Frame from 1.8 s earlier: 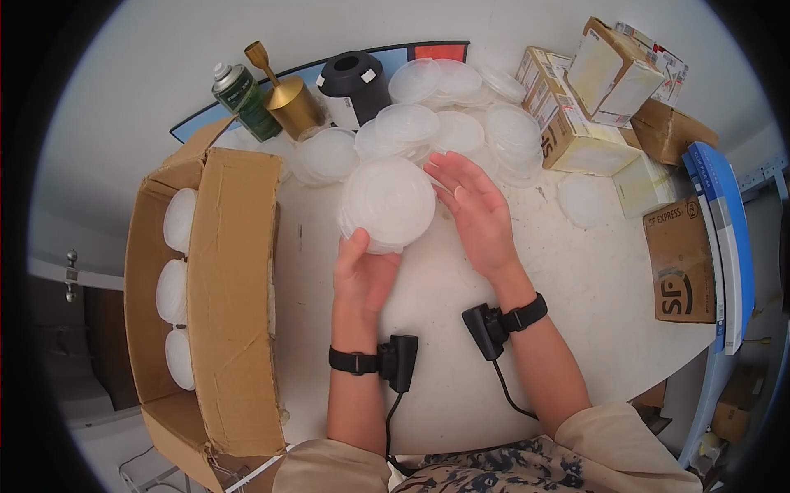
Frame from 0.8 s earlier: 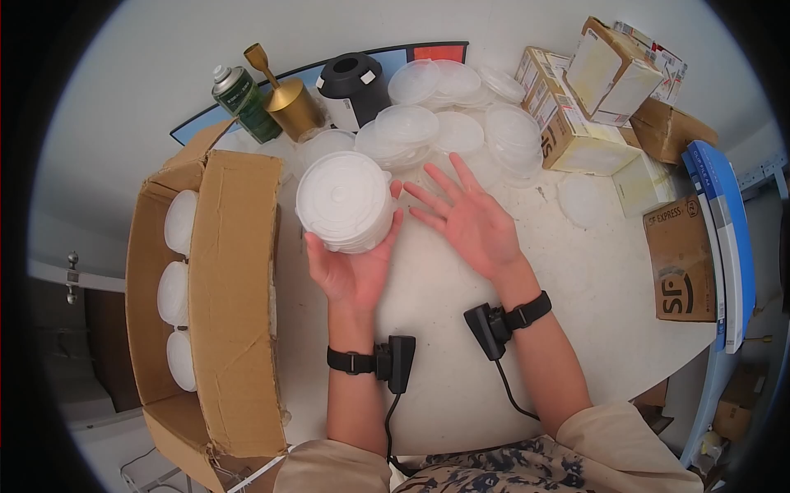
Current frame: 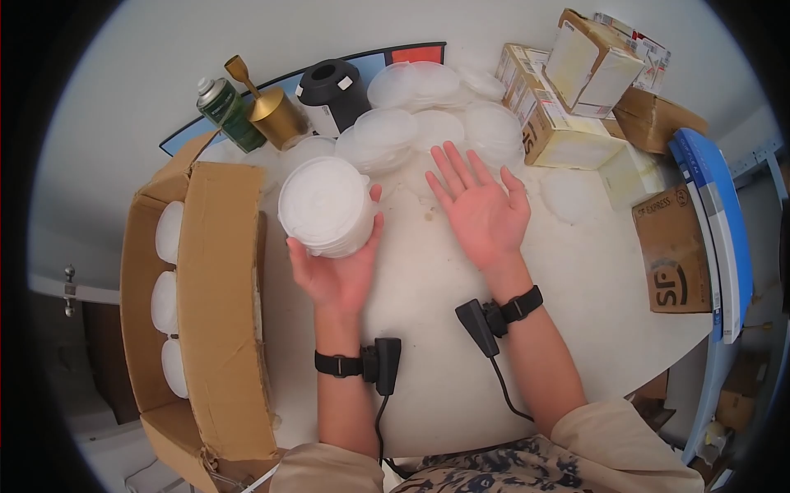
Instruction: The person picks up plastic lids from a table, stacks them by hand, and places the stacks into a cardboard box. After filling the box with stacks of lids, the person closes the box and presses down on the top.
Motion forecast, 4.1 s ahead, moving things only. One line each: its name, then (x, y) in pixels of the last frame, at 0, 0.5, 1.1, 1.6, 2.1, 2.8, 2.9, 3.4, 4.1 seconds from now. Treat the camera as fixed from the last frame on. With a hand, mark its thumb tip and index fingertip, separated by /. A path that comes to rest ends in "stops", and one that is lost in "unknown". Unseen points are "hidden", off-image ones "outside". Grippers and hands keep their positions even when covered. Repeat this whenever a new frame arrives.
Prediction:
tall stack of translucent plastic lids: (327, 207) hidden hidden (321, 206) (328, 199) (392, 204) (407, 210) (450, 227) (442, 219)
small stack of translucent plastic lids: (492, 128) (492, 128) (492, 128) (496, 125) (490, 124) (515, 140) (521, 146) (466, 197) hidden
right hand: (502, 167)/(469, 145) (492, 174)/(477, 139) (539, 152)/(508, 133) (520, 152)/(525, 128) (524, 146)/(522, 121) (538, 143)/(528, 134) (548, 152)/(543, 141) (478, 202)/(472, 152) (444, 269)/(455, 160)

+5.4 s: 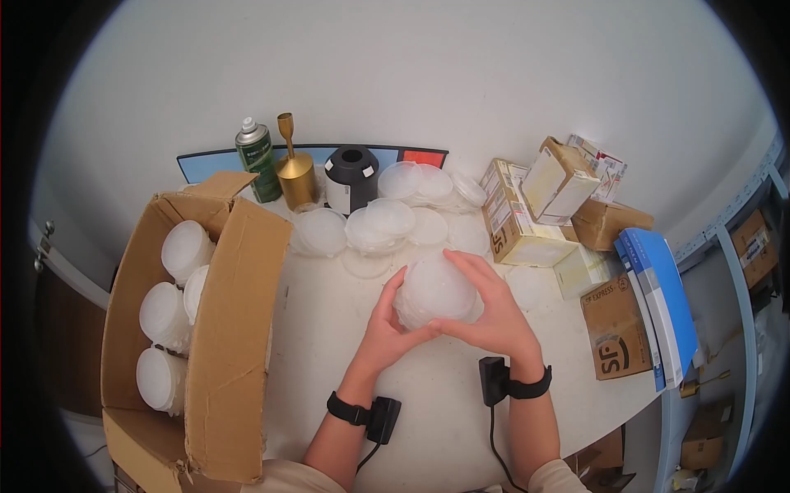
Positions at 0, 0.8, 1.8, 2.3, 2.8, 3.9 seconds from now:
tall stack of translucent plastic lids: (437, 293) (437, 290) (433, 291) (432, 290) (429, 293) (454, 325)
left hand: (440, 328)/(411, 265) (436, 324)/(410, 261) (432, 321)/(407, 263) (431, 318)/(405, 259) (431, 320)/(402, 260) (446, 356)/(444, 291)
right hand: (436, 324)/(448, 252) (444, 319)/(451, 254) (438, 322)/(440, 259) (439, 324)/(444, 253) (442, 329)/(446, 254) (515, 305)/(533, 263)

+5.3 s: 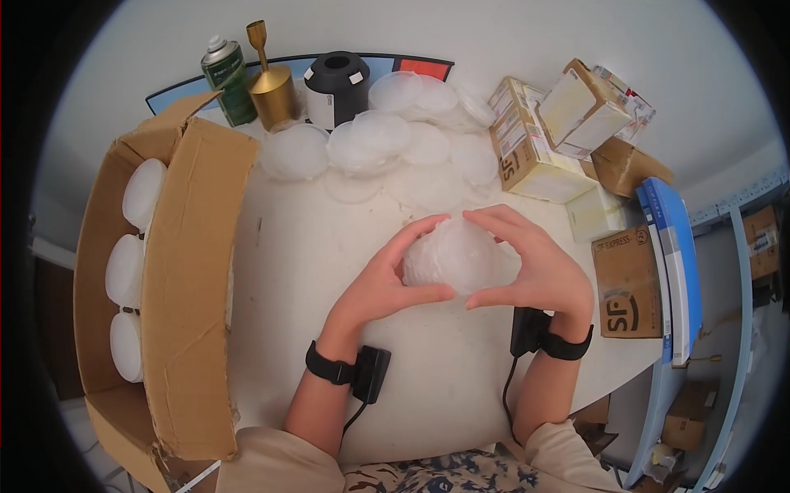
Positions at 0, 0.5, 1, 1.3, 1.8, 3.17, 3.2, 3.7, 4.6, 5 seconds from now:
thin bunch of translucent plastic lids: (470, 254) (470, 256) (480, 241) (469, 250) hidden hidden hidden hidden hidden hidden
left hand: (452, 296)/(447, 220) (451, 294)/(445, 220) (451, 293)/(447, 219) (450, 292)/(444, 216) (449, 287)/(441, 215) (444, 284)/(442, 215) (444, 283)/(442, 215) (442, 281)/(441, 214) (444, 289)/(443, 215) (451, 288)/(446, 219)
right hand: (471, 306)/(466, 215) (476, 301)/(469, 218) (488, 286)/(480, 214) (474, 298)/(471, 211) (465, 297)/(469, 214) (462, 298)/(465, 214) (462, 298)/(466, 214) (462, 297)/(467, 213) (469, 301)/(466, 214) (467, 302)/(459, 213)

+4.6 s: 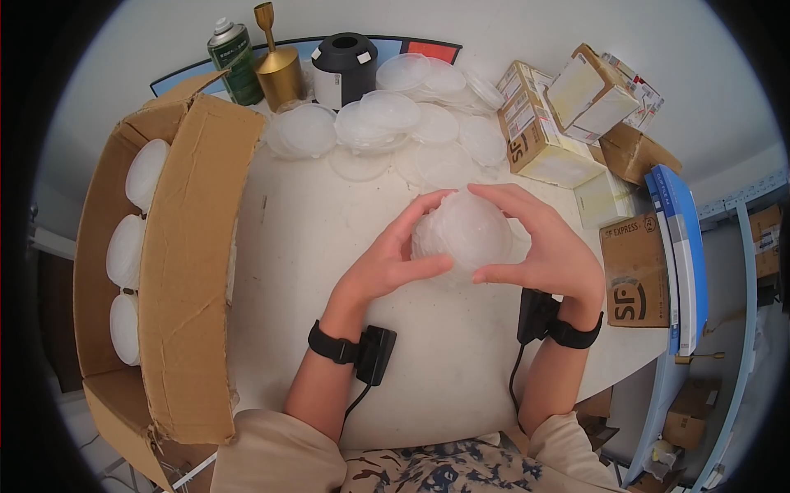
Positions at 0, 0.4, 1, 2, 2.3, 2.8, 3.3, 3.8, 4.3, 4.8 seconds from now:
thin bunch of translucent plastic lids: hidden hidden (532, 219) (498, 225) (487, 227) hidden hidden hidden hidden hidden
left hand: (453, 266)/(452, 192) (459, 265)/(455, 196) (459, 258)/(453, 194) (460, 256)/(452, 191) (459, 256)/(451, 190) (458, 256)/(449, 190) (458, 253)/(449, 191) stops
right hand: (478, 278)/(476, 189) (476, 281)/(468, 189) (526, 244)/(539, 185) (508, 269)/(504, 178) (493, 275)/(485, 183) (486, 274)/(476, 183) unknown

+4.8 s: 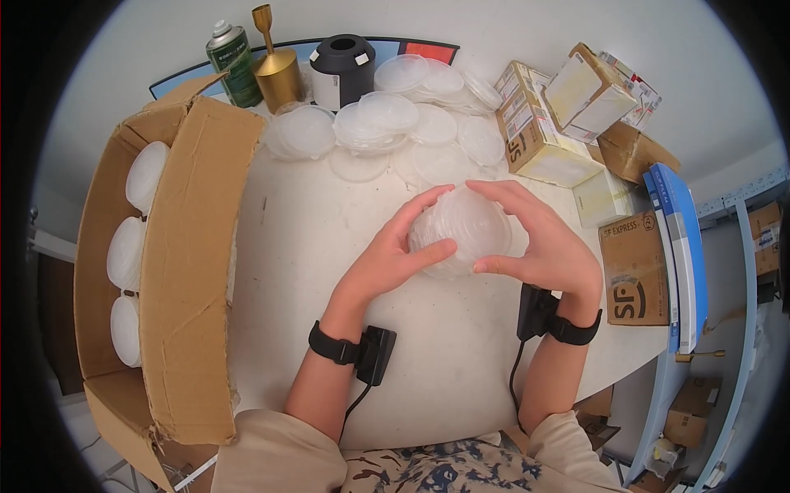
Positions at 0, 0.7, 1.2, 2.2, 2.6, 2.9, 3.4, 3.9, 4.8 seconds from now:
tall stack of translucent plastic lids: (458, 230) (461, 230) (445, 218) (443, 227) (442, 225) (440, 219) (445, 225) (444, 228) (399, 202)
left hand: (455, 248)/(451, 188) (455, 244)/(452, 187) (401, 191)/(422, 175) (405, 190)/(424, 167) (402, 194)/(423, 175) (389, 191)/(418, 181) (389, 194)/(417, 187) (389, 193)/(415, 182) (335, 178)/(374, 148)
right hand: (476, 271)/(473, 184) (476, 266)/(476, 184) (466, 251)/(466, 171) (455, 262)/(449, 185) (451, 257)/(451, 173) (451, 241)/(457, 165) (464, 225)/(464, 164) (467, 230)/(464, 180) (506, 167)/(494, 158)

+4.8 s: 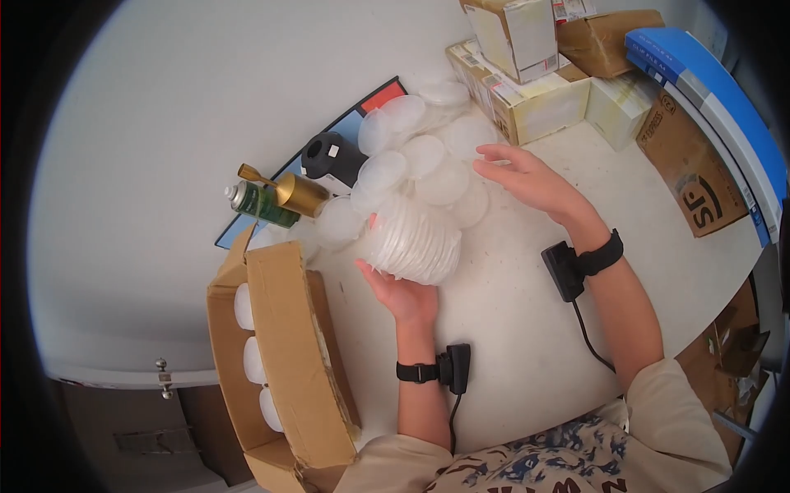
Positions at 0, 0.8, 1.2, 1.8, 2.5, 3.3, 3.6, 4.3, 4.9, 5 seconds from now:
tall stack of translucent plastic lids: (415, 244) hidden hidden (411, 238) (453, 238) (445, 232) (444, 228) (441, 225) (420, 225) hidden
single translucent plastic lid: (443, 184) (441, 191) (441, 198) (476, 167) (420, 182) (415, 175) (435, 204) (436, 216) hidden hidden
right hand: (474, 164)/(478, 154) (461, 175)/(454, 167) (465, 176)/(450, 177) (500, 157)/(495, 152) (457, 185)/(447, 171) (456, 172)/(447, 161) (460, 179)/(452, 164) (448, 227)/(434, 184) (467, 160)/(457, 148) (481, 148)/(473, 142)

